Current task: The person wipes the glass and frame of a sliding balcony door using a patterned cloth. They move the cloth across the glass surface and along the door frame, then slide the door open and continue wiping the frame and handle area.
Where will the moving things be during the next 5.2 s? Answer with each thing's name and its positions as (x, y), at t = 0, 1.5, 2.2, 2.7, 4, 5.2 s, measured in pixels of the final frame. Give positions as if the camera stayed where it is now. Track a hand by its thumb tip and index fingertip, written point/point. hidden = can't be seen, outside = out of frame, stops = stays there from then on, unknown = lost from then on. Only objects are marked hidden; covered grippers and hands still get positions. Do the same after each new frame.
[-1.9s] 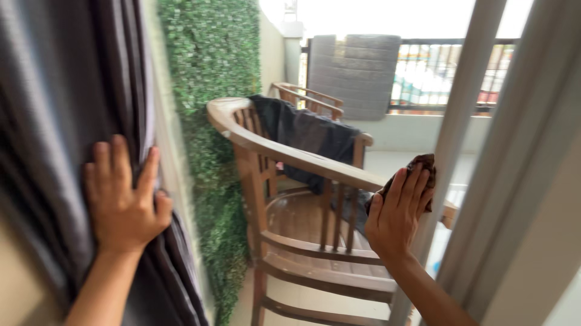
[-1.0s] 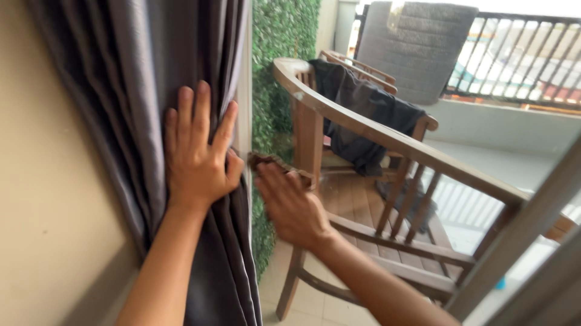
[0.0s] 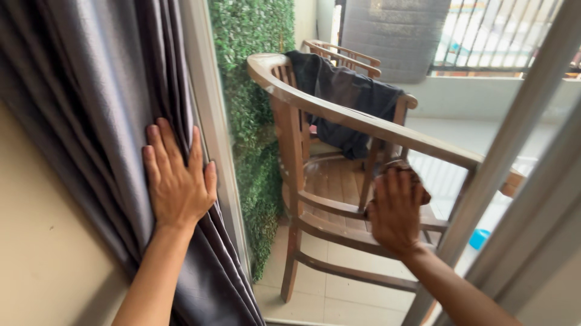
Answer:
brown patterned cloth: (401, 181) (428, 226) (282, 215) (258, 223) (253, 203) (297, 128)
dark purple-grey curtain: (118, 122) (118, 158) (127, 158) (122, 158) (118, 138) (114, 108)
left hand: (213, 161)/(193, 124) (199, 178)/(183, 150) (202, 173)/(192, 143) (206, 179)/(197, 149) (202, 169)/(190, 138) (202, 167)/(192, 139)
right hand: (369, 203)/(380, 176) (397, 241)/(417, 218) (270, 244)/(264, 218) (266, 249)/(242, 230) (258, 230)/(238, 211) (271, 160)/(271, 127)

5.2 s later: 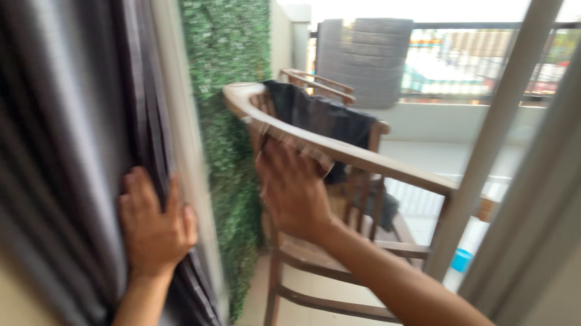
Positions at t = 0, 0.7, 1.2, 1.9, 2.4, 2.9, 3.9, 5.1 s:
brown patterned cloth: (292, 156) (310, 182) (458, 94) (251, 173) (260, 213) (444, 135) (207, 155) (402, 100)
dark purple-grey curtain: (82, 145) (96, 193) (77, 136) (77, 147) (79, 181) (84, 127) (42, 156) (54, 139)
left hand: (187, 205)/(175, 175) (183, 208)/(171, 173) (181, 197)/(165, 166) (186, 204)/(173, 172) (179, 208)/(168, 171) (176, 201)/(163, 168) (166, 207)/(156, 175) (165, 205)/(152, 175)
right hand: (266, 192)/(264, 157) (289, 217)/(282, 184) (426, 111)/(462, 75) (234, 212)/(228, 178) (257, 253)/(242, 224) (403, 149)/(433, 112) (186, 194)/(181, 156) (361, 110)/(393, 76)

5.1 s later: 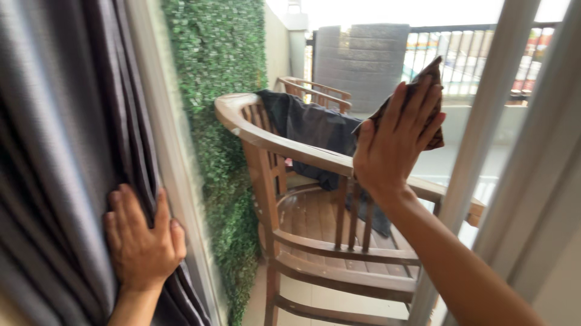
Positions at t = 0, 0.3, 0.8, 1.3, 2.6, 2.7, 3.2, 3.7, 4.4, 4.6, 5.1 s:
brown patterned cloth: (413, 109) (306, 139) (225, 219) (401, 147) (250, 208) (306, 204) (535, 107) (491, 141) (452, 209) (480, 113) (448, 243)
dark purple-grey curtain: (68, 154) (57, 171) (78, 211) (51, 197) (53, 149) (60, 138) (184, 119) (232, 119) (210, 117) (222, 97) (224, 108)
left hand: (173, 218)/(161, 188) (171, 227)/(161, 195) (164, 230)/(156, 195) (156, 228)/(145, 193) (169, 215)/(161, 183) (178, 211)/(170, 182) (253, 191)/(239, 164) (324, 189)/(331, 152) (341, 203)/(339, 163) (345, 194)/(350, 157) (345, 195)/(352, 158)
right hand: (370, 120)/(402, 84) (265, 176)/(281, 133) (211, 265)/(203, 230) (368, 181)/(381, 137) (239, 247)/(228, 218) (287, 239)/(281, 208) (482, 113)/(533, 83) (444, 147)/(485, 119) (409, 212)/(449, 186) (431, 122)/(481, 90) (408, 234)/(447, 214)

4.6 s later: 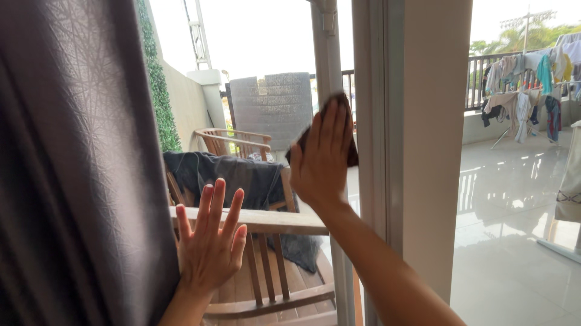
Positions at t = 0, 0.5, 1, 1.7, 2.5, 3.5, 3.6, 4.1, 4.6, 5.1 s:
brown patterned cloth: (327, 134) (339, 241) (327, 123) (338, 164) (340, 216) (348, 156) (348, 154) (350, 158) (352, 161) (351, 114)
dark purple-grey curtain: (82, 163) (87, 173) (78, 195) (93, 206) (100, 196) (87, 157) (84, 155) (81, 159) (79, 158) (62, 141)
left hand: (244, 226)/(239, 191) (244, 227)/(240, 191) (245, 225)/(241, 189) (250, 220)/(248, 185) (249, 218)/(247, 181) (256, 222)/(250, 184) (258, 222)/(250, 184) (257, 227)/(249, 187) (256, 226)/(248, 187) (256, 233)/(249, 194)
right hand: (297, 147)/(323, 117) (309, 244)/(332, 217) (297, 132)/(324, 102) (310, 171)/(330, 141) (314, 219)/(335, 192) (328, 164)/(338, 142) (329, 165)/(340, 142) (329, 168)/(340, 143) (331, 169)/(340, 144) (324, 124)/(339, 96)

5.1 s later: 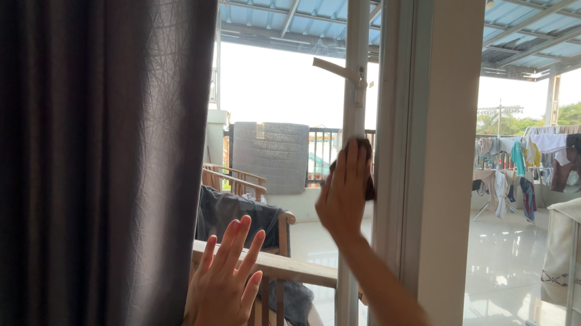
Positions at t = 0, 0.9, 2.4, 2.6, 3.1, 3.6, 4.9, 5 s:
brown patterned cloth: (354, 169) (350, 152) (307, 177) (299, 167) outside (327, 258) (434, 111) (432, 141)
dark purple-grey curtain: (102, 163) (115, 168) outside outside (7, 243) (270, 153) stops
left hand: (260, 275)/(259, 233) (257, 269)/(257, 228) (232, 258)/(224, 214) (226, 257)/(216, 214) (260, 302)/(258, 280) (322, 219)/(320, 212) (448, 120)/(429, 87) (446, 155)/(425, 121)
right hand: (330, 175)/(344, 153) (326, 156)/(349, 132) (280, 187)/(292, 155) (273, 178)/(288, 147) outside/(310, 316) (350, 237)/(363, 213) (461, 170)/(467, 140) (461, 170)/(469, 141)

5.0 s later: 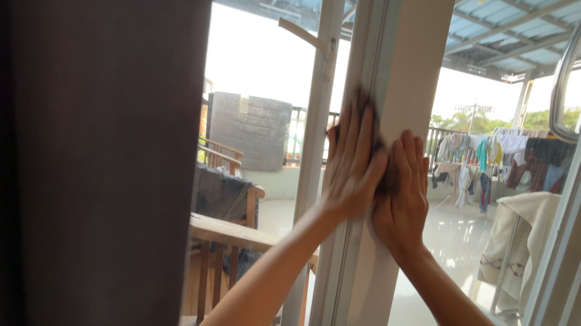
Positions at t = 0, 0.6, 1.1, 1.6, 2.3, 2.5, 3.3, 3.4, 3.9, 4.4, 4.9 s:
brown patterned cloth: (365, 138) (372, 117) (351, 244) (359, 166) (343, 276) (346, 209) (258, 218) (258, 224) (273, 217) (275, 194) (276, 247)
white-framed glass door with lever handle: (254, 177) (254, 177) (254, 177) (254, 177) (254, 177) (254, 177) (254, 177) (254, 177) (254, 177) (201, 85) (230, 114)
left hand: (377, 155)/(361, 114) (389, 127)/(373, 86) (364, 255)/(347, 209) (377, 180)/(355, 137) (348, 280)/(333, 241) (361, 213)/(339, 171) (261, 226)/(255, 203) (249, 220)/(246, 202) (265, 205)/(267, 186) (242, 194)/(245, 184) (272, 201)/(273, 204)
right hand: (390, 174)/(400, 141) (404, 174)/(403, 143) (404, 178)/(400, 148) (401, 181)/(398, 150) (405, 186)/(405, 154) (383, 168)/(390, 131) (259, 119)/(272, 81) (259, 130)/(272, 94) (265, 233)/(276, 200) (283, 225)/(278, 183) (285, 259)/(282, 241)

